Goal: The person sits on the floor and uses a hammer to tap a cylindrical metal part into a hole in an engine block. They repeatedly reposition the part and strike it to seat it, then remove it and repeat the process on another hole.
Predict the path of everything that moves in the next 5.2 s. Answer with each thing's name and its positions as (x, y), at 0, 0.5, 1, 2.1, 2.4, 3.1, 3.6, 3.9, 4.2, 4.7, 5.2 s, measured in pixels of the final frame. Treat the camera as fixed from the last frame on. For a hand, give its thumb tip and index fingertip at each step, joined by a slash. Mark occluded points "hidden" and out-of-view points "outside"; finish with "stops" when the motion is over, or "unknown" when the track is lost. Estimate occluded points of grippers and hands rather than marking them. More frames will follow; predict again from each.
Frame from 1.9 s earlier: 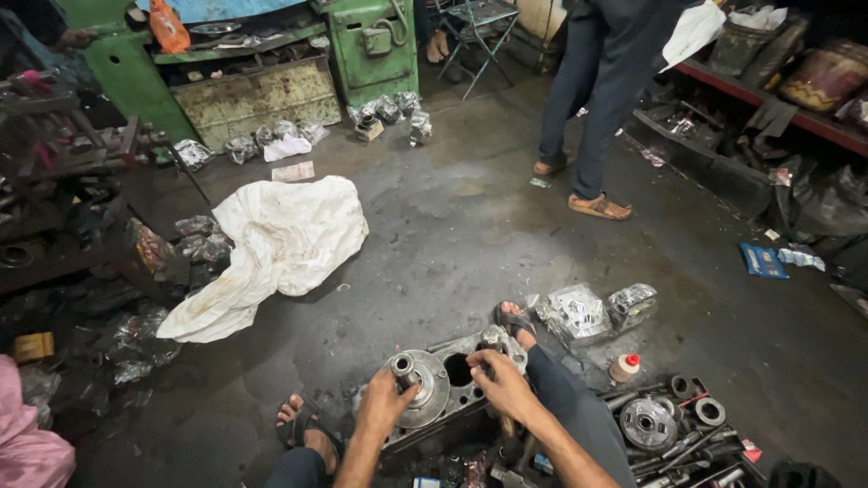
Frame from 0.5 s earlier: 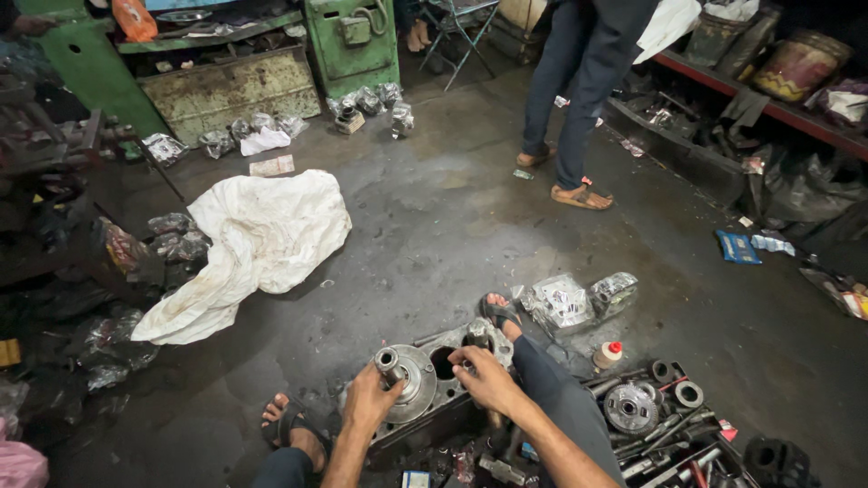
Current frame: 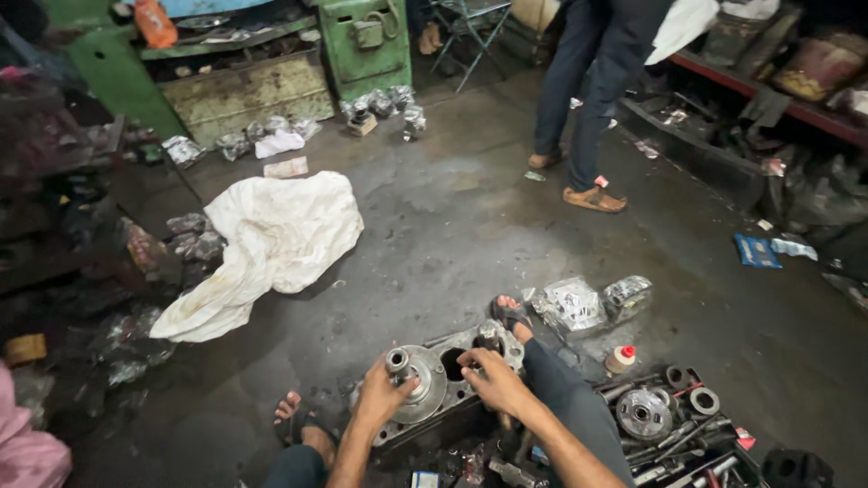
left hand: (414, 382)/(402, 354) (411, 386)/(399, 356) (411, 387)/(398, 359) (412, 385)/(395, 361) (412, 385)/(395, 357) (412, 385)/(396, 355) (413, 385)/(396, 361) (413, 384)/(397, 361) (413, 384)/(397, 362) (417, 382)/(397, 355) (420, 350)/(415, 349)

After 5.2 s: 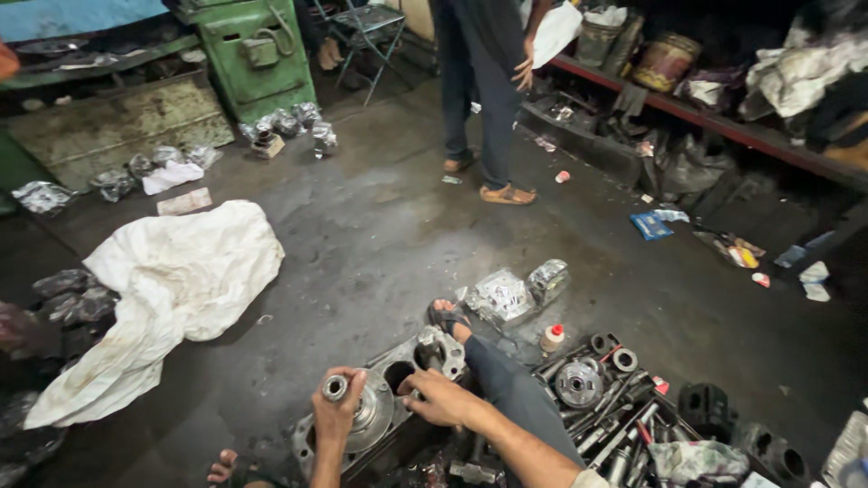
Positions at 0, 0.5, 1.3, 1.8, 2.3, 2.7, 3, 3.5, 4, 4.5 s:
heavy steel hammer: (430, 355) (430, 355) (431, 356) (422, 330) (413, 228) (370, 399) (385, 341) (337, 336) (383, 326) (339, 371)
cylindrical steel tube driver: (335, 389) (335, 387) (343, 384) (343, 378) (347, 385) (346, 387) (345, 389) (341, 382) (342, 384) (302, 397)
right hand: (404, 404)/(402, 393) (408, 405)/(406, 392) (430, 389)/(455, 372) (423, 373)/(431, 343) (413, 260)/(406, 238) (382, 435)/(390, 425) (384, 388)/(384, 388) (351, 373)/(362, 359) (392, 373)/(393, 386) (363, 397)/(370, 383)

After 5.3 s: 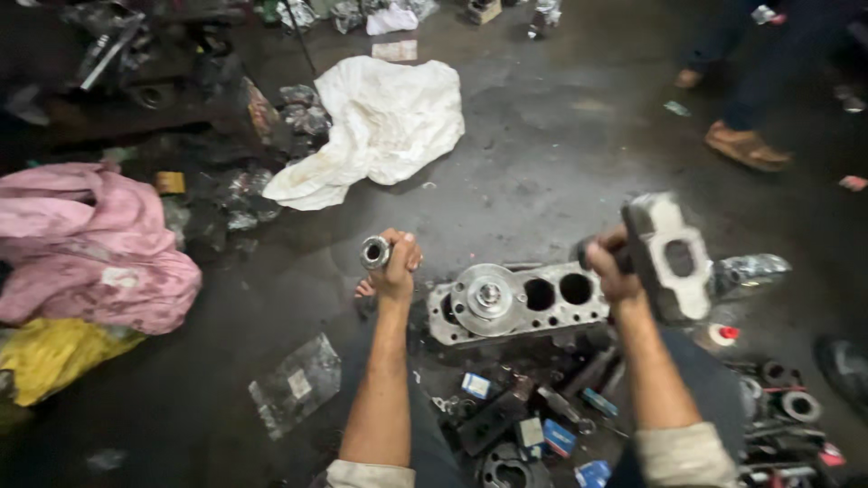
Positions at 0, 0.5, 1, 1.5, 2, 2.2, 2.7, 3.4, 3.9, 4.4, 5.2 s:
heavy steel hammer: (658, 258) (666, 267) (580, 280) (577, 289) (571, 301) (567, 293) (575, 286) stops
cylindrical steel tube driver: (377, 252) (378, 243) (376, 239) (383, 239) (393, 250) (411, 241) (574, 318) (560, 308) (562, 307) (575, 307) (568, 306)
left hand: (409, 236)/(401, 254) (409, 234)/(401, 252) (410, 233)/(404, 250) (415, 233)/(406, 253) (422, 244)/(414, 263) (431, 240)/(417, 235) (455, 299)/(458, 278) (471, 318)/(480, 284) (475, 332)/(479, 290) (472, 320)/(454, 297) (495, 284)/(476, 264)
right hand: (589, 252)/(600, 251) (601, 259)/(609, 257) (577, 275)/(584, 277) (556, 319)/(565, 328) (553, 331)/(574, 333) (546, 316)/(571, 304) (556, 298)/(554, 315) (537, 310)/(544, 321) (541, 309)/(546, 316) (555, 309)/(558, 315) (550, 305)/(555, 313)

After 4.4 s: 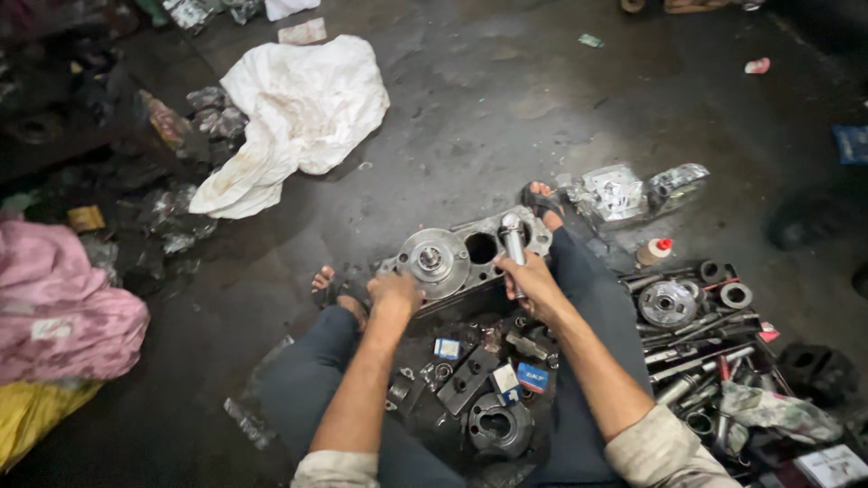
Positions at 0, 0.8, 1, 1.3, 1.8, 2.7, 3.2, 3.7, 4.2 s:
cylindrical steel tube driver: (515, 253) (509, 254) (517, 254) (514, 258) (527, 261) outside outside outside (596, 235)
crankshaft with round flywheels: (433, 262) (433, 271) (421, 261) (375, 256) (394, 244) (430, 269) stops
left hand: (427, 292)/(406, 275) (436, 252)/(414, 238) (400, 242)/(390, 224) (294, 239)/(327, 204) (365, 223)/(363, 211) unknown
right hand: (498, 260)/(502, 266) (492, 257)/(499, 264) (494, 257)/(500, 267) (495, 266)/(496, 271) (505, 252)/(511, 257) outside outside outside (562, 249)/(561, 219)

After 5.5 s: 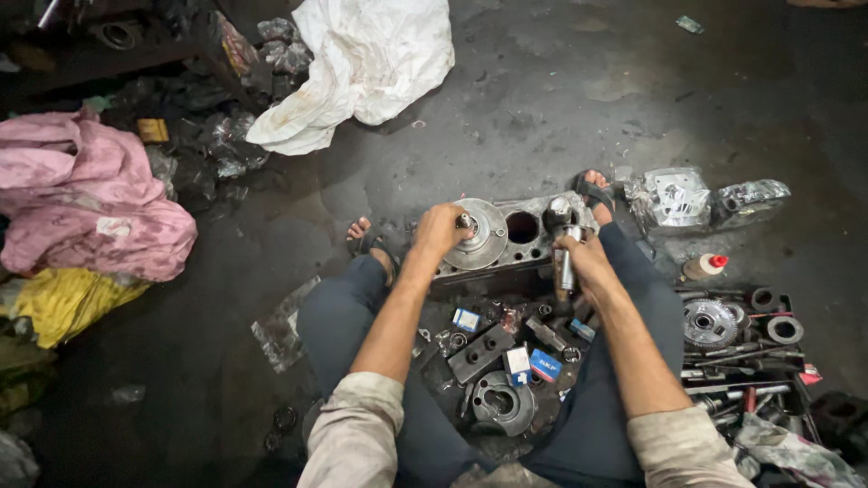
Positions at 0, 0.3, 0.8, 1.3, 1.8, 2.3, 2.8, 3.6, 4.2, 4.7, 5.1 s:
heavy steel hammer: (559, 224) (559, 224) (562, 225) (563, 221) (606, 116) (473, 196) (515, 105) (496, 116) (492, 169) (473, 178) (504, 148)
cylindrical steel tube driver: (570, 258) (526, 224) (460, 189) (463, 200) (470, 202) (460, 210) (467, 204) (469, 204) stops
left hand: (468, 237)/(466, 214) (500, 204)/(489, 171) (475, 194)/(467, 182) (472, 210)/(474, 188) (474, 214)/(472, 195) (461, 215)/(470, 196) stops
right hand: (557, 239)/(559, 231) (550, 211)/(543, 186) (554, 231)/(578, 220) (549, 239)/(572, 226) (553, 159)/(558, 154) (470, 224)/(485, 198) (490, 154)/(499, 165) (478, 160)/(486, 165) (481, 206)/(491, 194) (474, 192)/(489, 159) (497, 182)/(504, 161)

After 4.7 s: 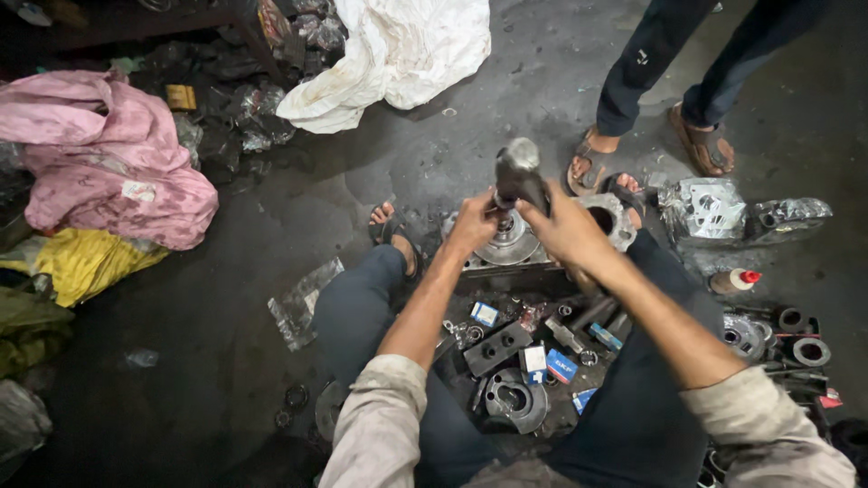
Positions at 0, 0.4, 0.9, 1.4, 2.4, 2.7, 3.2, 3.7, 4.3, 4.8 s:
heavy steel hammer: (526, 183) (570, 156) (545, 189) (586, 223) (602, 218) (602, 218) (602, 218) (602, 218) (599, 229) (602, 208)
cylindrical steel tube driver: (499, 203) (505, 200) (501, 199) (449, 159) (593, 250) (588, 249) (580, 257) (523, 201) (500, 202) (502, 202)
crankshaft with round flywheels: (507, 235) (507, 235) (507, 235) (507, 235) (486, 214) (498, 216) (505, 234) stops
left hand: (496, 214)/(506, 193) (496, 214)/(507, 193) (498, 212)/(502, 194) (467, 168)/(457, 154) (472, 182)/(487, 171) (479, 185)/(494, 165) (514, 219)/(510, 195) (532, 204)/(534, 210) (506, 217)/(506, 194) (507, 219)/(508, 198)
right hand: (518, 196)/(536, 163) (547, 188)/(555, 167) (535, 212)/(544, 199) (571, 228)/(580, 231) (608, 214)/(587, 227) (600, 215)/(580, 229) (588, 225)/(575, 236) (571, 221)/(583, 198) (578, 255)/(603, 242) (581, 242)/(608, 223)

